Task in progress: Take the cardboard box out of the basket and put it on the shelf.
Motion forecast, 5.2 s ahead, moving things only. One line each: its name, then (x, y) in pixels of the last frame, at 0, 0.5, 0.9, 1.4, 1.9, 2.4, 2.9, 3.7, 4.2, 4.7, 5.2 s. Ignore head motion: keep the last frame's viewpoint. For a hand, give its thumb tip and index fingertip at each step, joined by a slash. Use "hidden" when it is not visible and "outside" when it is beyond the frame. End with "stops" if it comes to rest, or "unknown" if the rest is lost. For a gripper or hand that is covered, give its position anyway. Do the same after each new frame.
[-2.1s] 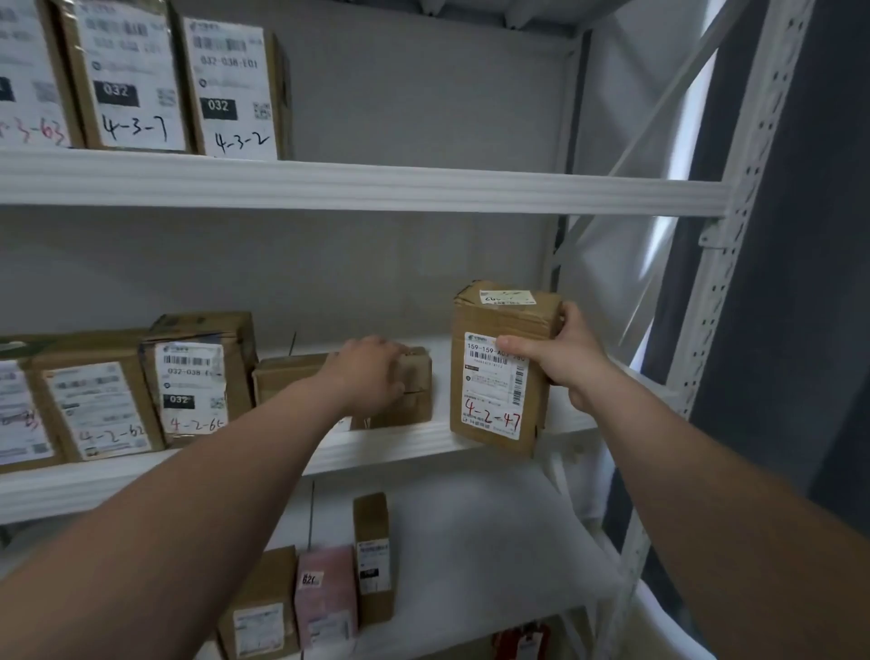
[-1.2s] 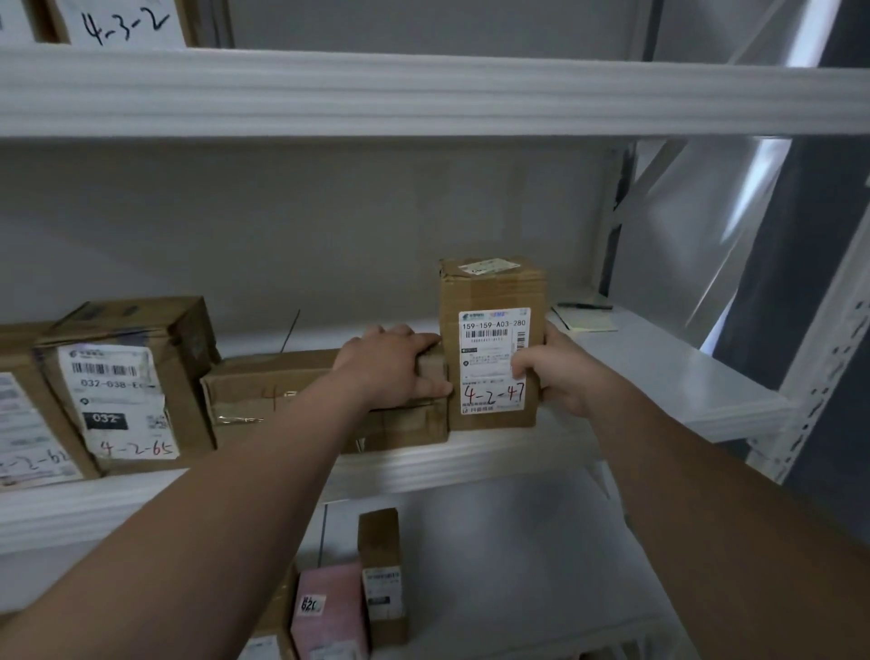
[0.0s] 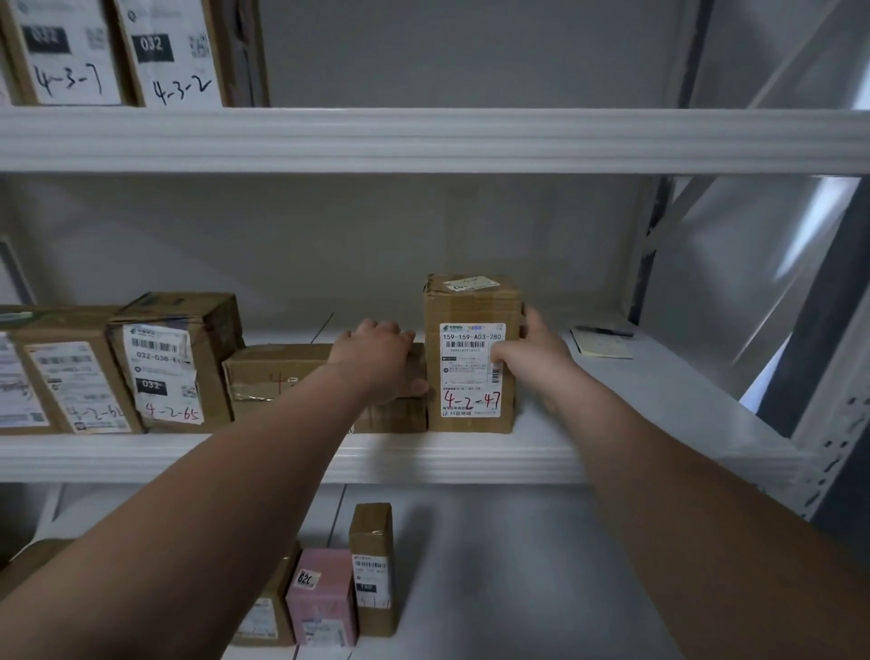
left hand: (428, 381)/(412, 335) (403, 321)/(379, 285) (220, 377)/(190, 295) unknown
right hand: (497, 353)/(499, 308) (465, 313)/(471, 239) (308, 374)/(289, 288) outside unknown

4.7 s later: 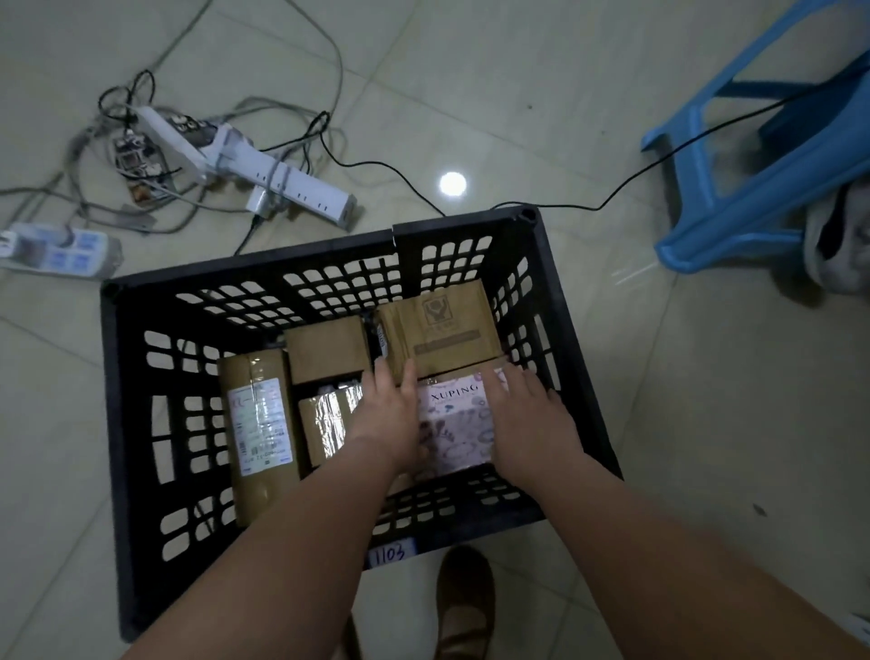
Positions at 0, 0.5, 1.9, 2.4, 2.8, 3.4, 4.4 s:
left hand: (432, 439)/(406, 348) (443, 455)/(427, 394) unknown

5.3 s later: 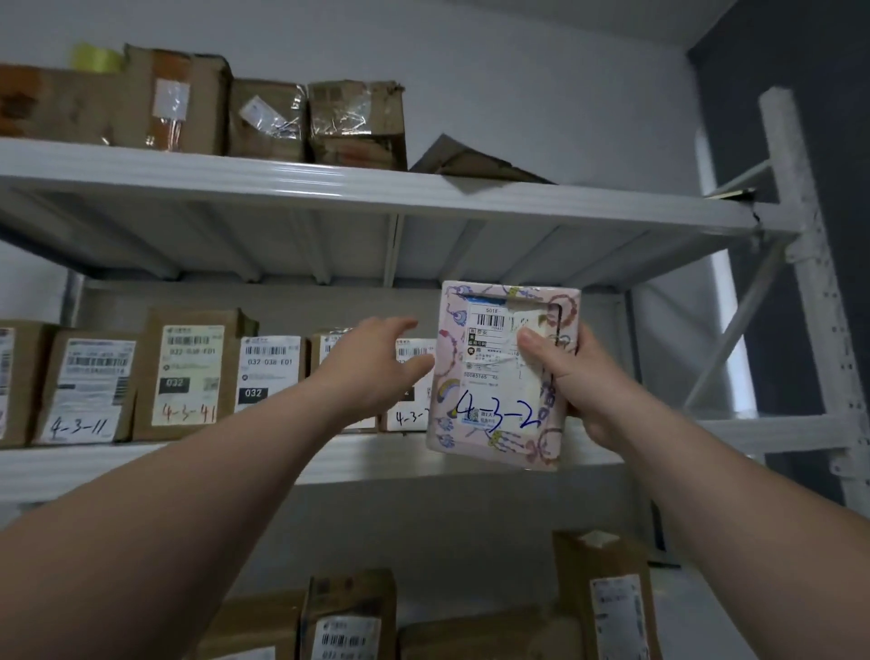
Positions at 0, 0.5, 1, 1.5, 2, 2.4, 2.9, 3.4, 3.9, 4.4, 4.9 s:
pink patterned box: (503, 374) (511, 368) (478, 373) (475, 371) (476, 372) (477, 364) (477, 364) hidden hidden hidden hidden
left hand: (435, 351)/(416, 309) (453, 363)/(445, 316) (450, 369)/(433, 346) (453, 373)/(430, 343) (448, 372)/(425, 344) (430, 369)/(415, 315) (98, 575)/(84, 420) unknown
right hand: (513, 330)/(531, 320) (521, 330)/(531, 321) (501, 348)/(502, 337) (505, 348)/(504, 341) (505, 352)/(533, 325) (478, 370)/(498, 329) (189, 556)/(221, 418) unknown

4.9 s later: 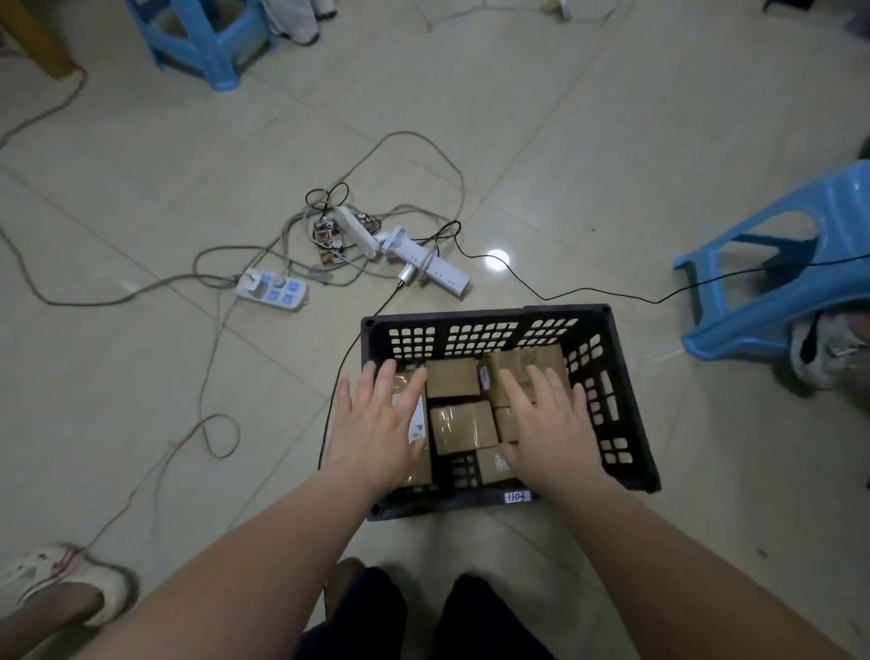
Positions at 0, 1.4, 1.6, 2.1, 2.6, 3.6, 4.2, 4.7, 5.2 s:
taped cardboard box marked 4-3-21: (464, 427) (451, 422) (458, 407) (517, 385) (519, 384) (522, 388) (525, 388) (618, 357) outside
small cardboard box with red-marked label: (453, 378) (453, 378) (453, 378) (463, 375) (462, 375) (463, 378) (469, 379) (539, 324) outside
left hand: (427, 426)/(419, 355) (430, 407)/(429, 366) (424, 395)/(426, 357) (453, 394)/(455, 354) (449, 397)/(457, 355) (460, 406)/(451, 358) (479, 395)/(456, 354) (544, 321)/(507, 288) outside
right hand: (501, 434)/(507, 359) (463, 444)/(450, 389) (465, 429)/(462, 370) (496, 396)/(538, 363) (498, 393)/(539, 363) (501, 397)/(546, 372) (508, 391)/(556, 375) (626, 331)/(663, 352) unknown

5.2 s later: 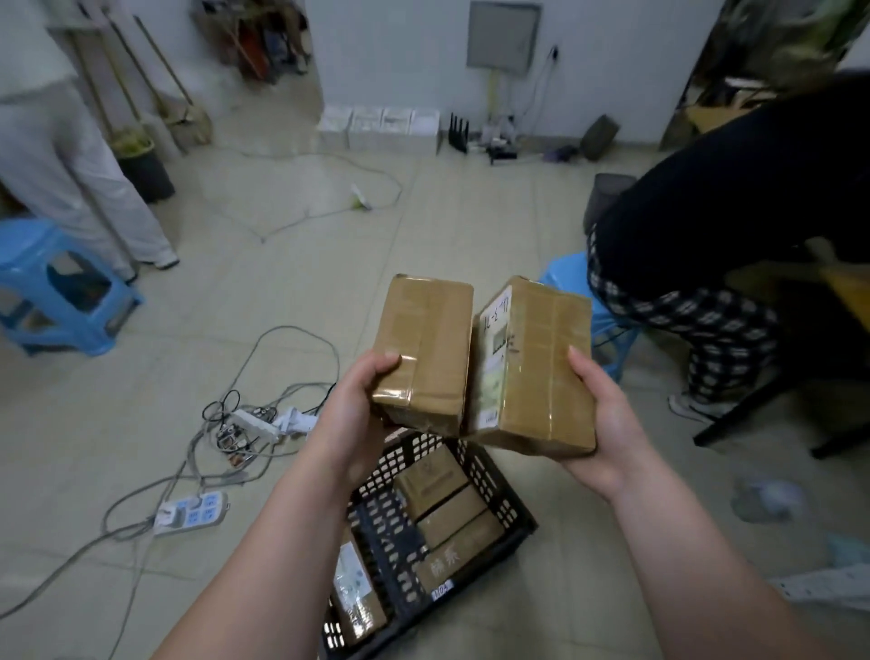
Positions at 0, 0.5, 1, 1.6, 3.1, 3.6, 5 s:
taped cardboard box marked 4-3-21: (533, 367) (817, 417) outside hidden hidden hidden hidden
small cardboard box with red-marked label: (424, 354) (673, 343) outside hidden hidden hidden hidden
left hand: (397, 357)/(413, 364) (648, 324)/(643, 308) outside unknown
right hand: (567, 357)/(528, 359) outside/(828, 408) unknown

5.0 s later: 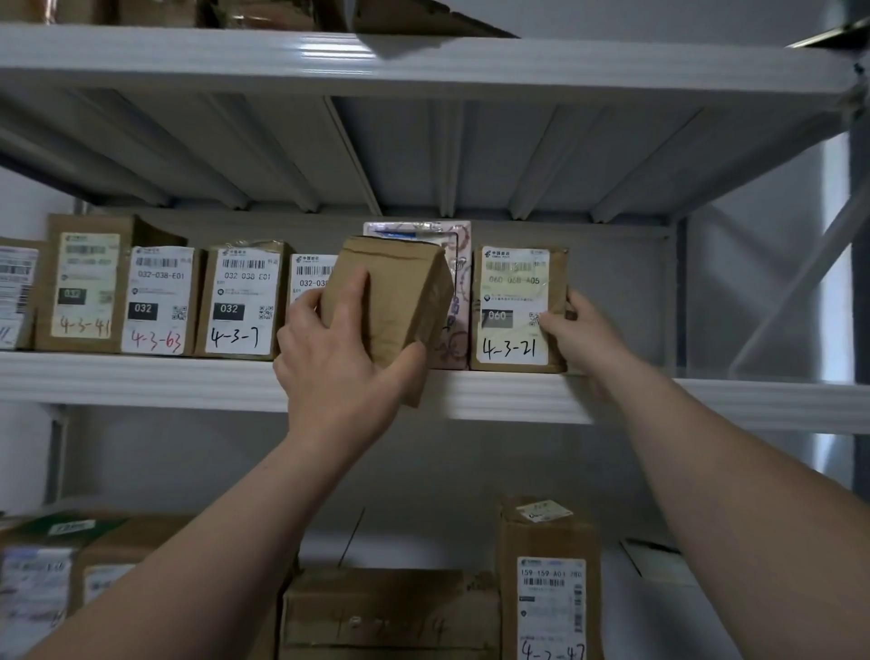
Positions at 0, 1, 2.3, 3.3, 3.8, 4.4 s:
small cardboard box with red-marked label: (385, 313) (382, 349) (646, 310) (617, 318) (632, 311) (632, 311)
left hand: (421, 341)/(359, 264) (319, 300)/(374, 348) (541, 283)/(542, 235) (543, 299)/(541, 230) (540, 284)/(532, 209) (422, 354)/(400, 246)
right hand: (536, 317)/(539, 291) (440, 296)/(429, 322) (624, 301)/(671, 280) (601, 299)/(643, 285) (577, 283)/(625, 213) (460, 340)/(512, 250)

